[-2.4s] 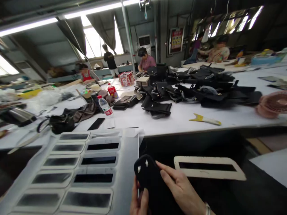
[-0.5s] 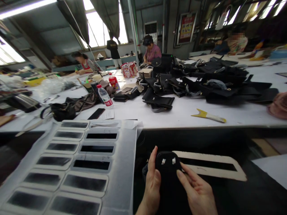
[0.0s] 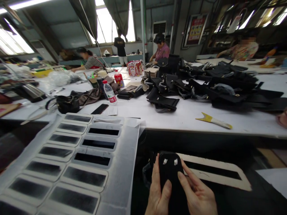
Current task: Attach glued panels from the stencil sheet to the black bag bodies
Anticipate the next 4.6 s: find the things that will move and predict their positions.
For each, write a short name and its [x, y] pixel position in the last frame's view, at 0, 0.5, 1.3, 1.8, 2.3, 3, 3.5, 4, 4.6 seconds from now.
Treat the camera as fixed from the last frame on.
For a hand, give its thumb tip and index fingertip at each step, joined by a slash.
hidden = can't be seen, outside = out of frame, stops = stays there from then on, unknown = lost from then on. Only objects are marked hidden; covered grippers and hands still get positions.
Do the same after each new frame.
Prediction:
black bag body with wrapped handle: [170, 185] [166, 184] [160, 186] [165, 189] [167, 197] [162, 187] [164, 186] [163, 182] [166, 178]
black oblong panel with studs: [173, 188] [167, 187] [164, 182] [167, 191] [169, 201] [163, 190] [166, 190] [167, 186] [169, 184]
left hand: [166, 178]/[158, 158] [158, 161]/[164, 155] [151, 160]/[164, 161] [158, 164]/[166, 165] [151, 158]/[161, 159] [154, 161]/[156, 157] [160, 175]/[150, 156] [162, 179]/[154, 160] [160, 171]/[160, 160]
right hand: [179, 172]/[179, 160] [176, 175]/[177, 159] [175, 183]/[165, 180] unknown

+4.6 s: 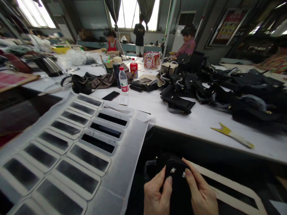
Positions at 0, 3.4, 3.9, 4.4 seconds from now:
black bag body with wrapped handle: [174, 185] hidden hidden outside
black oblong panel with studs: [178, 192] hidden hidden outside

